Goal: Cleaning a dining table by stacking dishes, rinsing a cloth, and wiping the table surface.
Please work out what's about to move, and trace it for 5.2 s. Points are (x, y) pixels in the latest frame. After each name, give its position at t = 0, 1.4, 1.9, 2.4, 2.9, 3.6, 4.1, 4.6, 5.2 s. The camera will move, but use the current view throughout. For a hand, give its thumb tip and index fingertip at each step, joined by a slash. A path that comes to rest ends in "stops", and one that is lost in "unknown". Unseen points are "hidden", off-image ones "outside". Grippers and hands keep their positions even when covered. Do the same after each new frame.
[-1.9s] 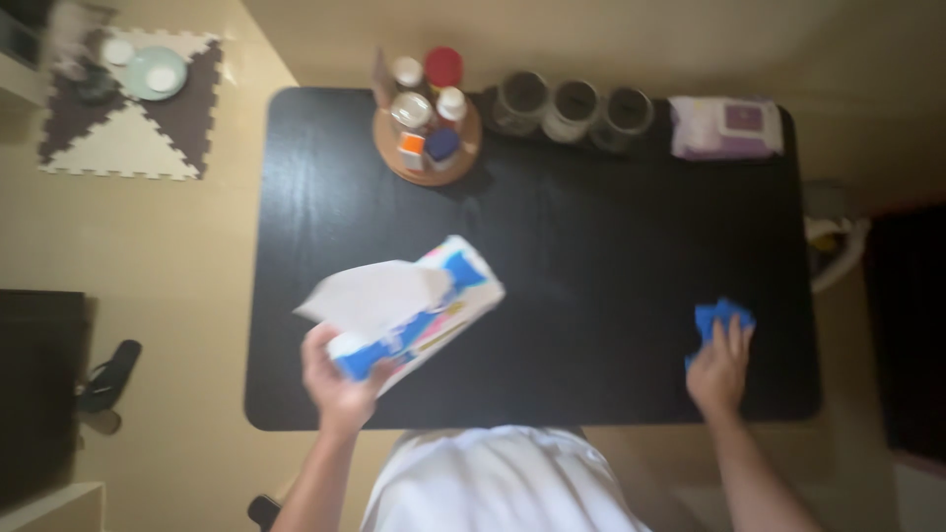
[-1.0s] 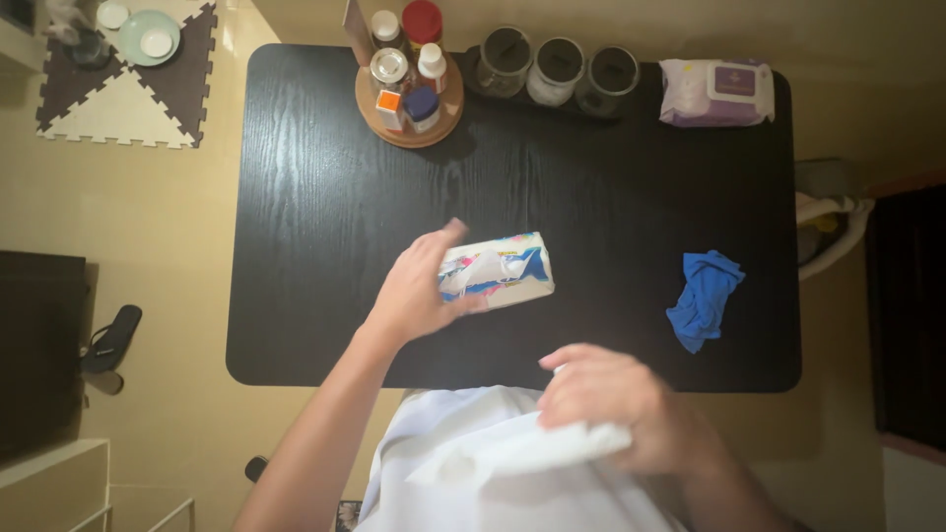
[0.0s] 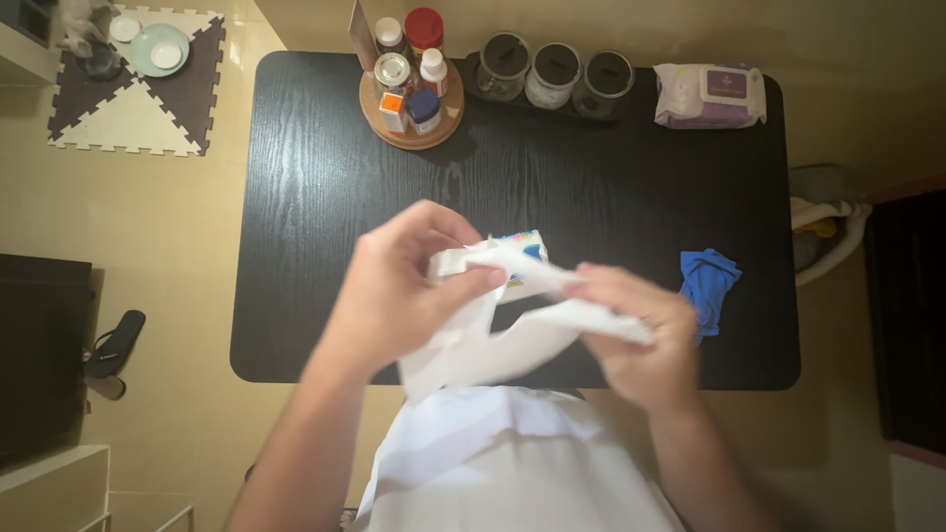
blue and white tissue pack: (516, 251) (516, 251) (516, 251) (516, 251) (516, 251) (516, 251) (516, 251) (509, 263) (794, 39)
white tissue sheets: (495, 322) (470, 302) (392, 321) (322, 278) (389, 352) (474, 384) (521, 313) (677, 317) (768, 347)
left hand: (490, 269)/(470, 244) (430, 304)/(433, 282) (353, 319)/(355, 295) (290, 292)/(289, 278) (350, 360)/(354, 329) (396, 345)/(421, 300) (515, 330)/(505, 295) (469, 297)/(455, 253) (745, 63)/(760, 18)
right hand: (569, 321)/(568, 297) (532, 312)/(523, 278) (513, 307)/(505, 283) (492, 271)/(493, 248) (460, 392)/(451, 258) (582, 349)/(565, 355) (555, 335)/(563, 298) (669, 333)/(679, 306) (765, 356)/(774, 341)

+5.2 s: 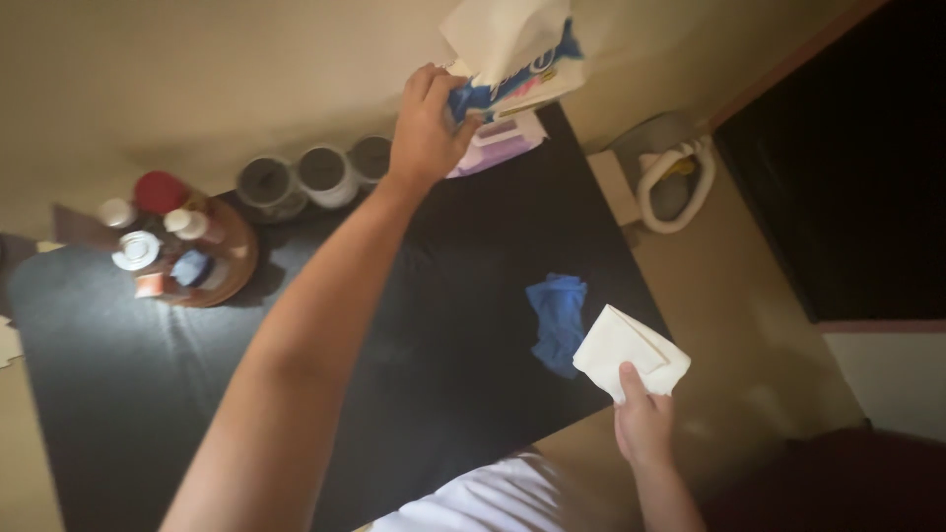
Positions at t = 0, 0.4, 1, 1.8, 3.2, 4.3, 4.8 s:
blue and white tissue pack: (514, 77) (502, 98) stops
blue cloth: (557, 322) (557, 322) (505, 367) outside outside outside outside
white tissue sheets: (630, 356) (648, 332) (629, 260) (576, 239) (368, 457) (424, 428) outside
left hand: (472, 122)/(457, 84) (498, 164)/(462, 105) (504, 382)/(502, 348) outside outside outside outside
right hand: (627, 369)/(634, 346) (635, 354)/(658, 320) (576, 265)/(606, 244) (524, 241)/(557, 214) (351, 507)/(348, 449) (371, 434)/(406, 397) outside

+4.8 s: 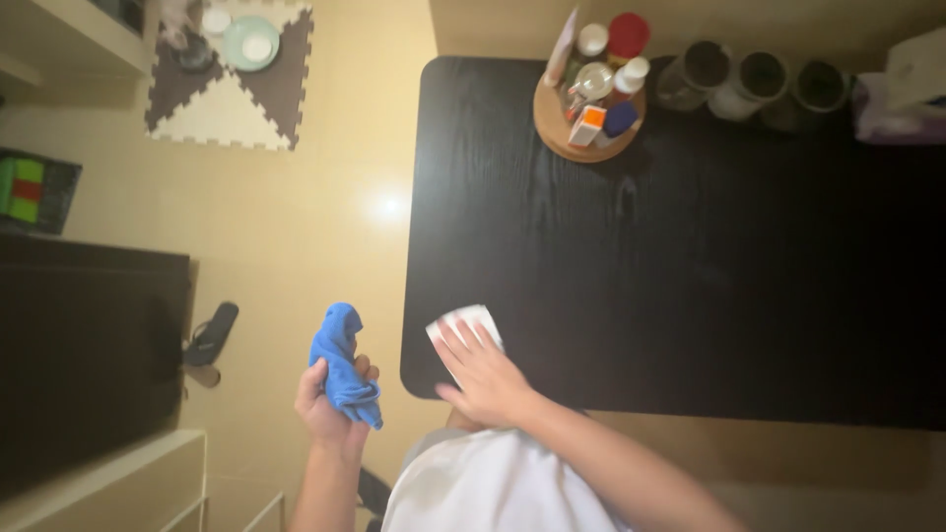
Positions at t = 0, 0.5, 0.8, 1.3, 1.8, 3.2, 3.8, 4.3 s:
blue cloth: (346, 365) (352, 428) (349, 415) (353, 412) (360, 378) (338, 357) (407, 317) (485, 304)
white tissue sheets: (466, 334) (497, 173) (512, 342) (443, 217) (782, 305) (697, 210) (651, 298) (828, 185)
left hand: (320, 363)/(344, 335) (328, 429)/(349, 396) (325, 426)/(351, 396) (329, 412)/(352, 380) (337, 380)/(362, 359) (312, 355)/(337, 324) (385, 314)/(410, 294) (469, 296)/(484, 279)
right hand: (448, 380)/(448, 324) (447, 211)/(471, 166) (494, 387)/(487, 332) (404, 259)/(413, 210) (719, 297)/(760, 282) (634, 221)/(674, 186) (604, 325)/(632, 272) (750, 186)/(796, 163)

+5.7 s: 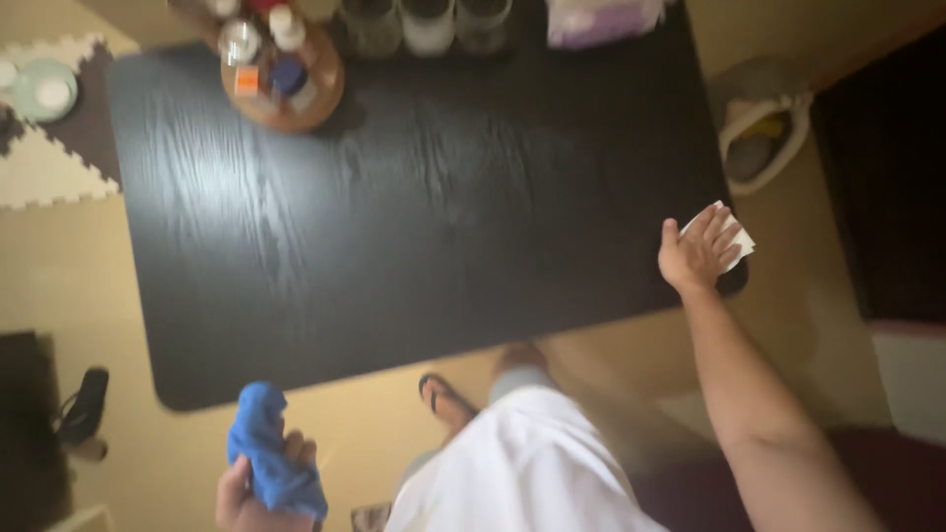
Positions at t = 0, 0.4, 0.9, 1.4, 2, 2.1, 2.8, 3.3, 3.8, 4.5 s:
blue cloth: (273, 452) (396, 334) (402, 276) (360, 292) (331, 327) (333, 322) (322, 351) (399, 270) (442, 263) (442, 277)
white tissue sheets: (721, 238) (677, 72) (616, 57) (466, 99) (456, 120) (456, 120) (692, 103) (594, 254) (692, 2) (707, 266)
left hand: (241, 469)/(263, 415) (371, 337)/(387, 302) (380, 276)/(397, 253) (334, 295)/(357, 273) (302, 327)/(325, 302) (306, 324)/(328, 297) (295, 358)/(315, 323) (374, 267)/(396, 249) (424, 265)/(441, 238) (422, 273)/(442, 255)
right hand: (663, 224)/(712, 208) (613, 89)/(653, 49) (562, 97)/(580, 51) (467, 116)/(456, 89) (461, 59)/(451, 56) (461, 60)/(453, 55) (623, 114)/(668, 83) (571, 288)/(581, 236) (634, 49)/(658, 1) (655, 290)/(688, 246)

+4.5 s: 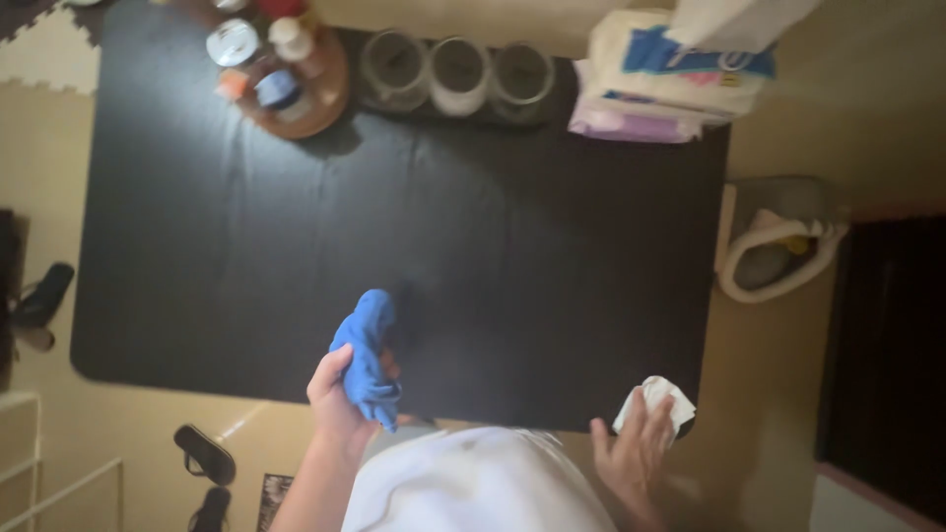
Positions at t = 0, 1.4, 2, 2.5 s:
blue cloth: (367, 358) outside outside outside
white tissue sheets: (658, 406) (251, 193) (161, 294) (180, 101)
left hand: (343, 353)/(378, 329) outside outside outside
right hand: (595, 415)/(643, 383) (179, 213)/(229, 173) (87, 284)/(135, 271) (101, 76)/(153, 67)

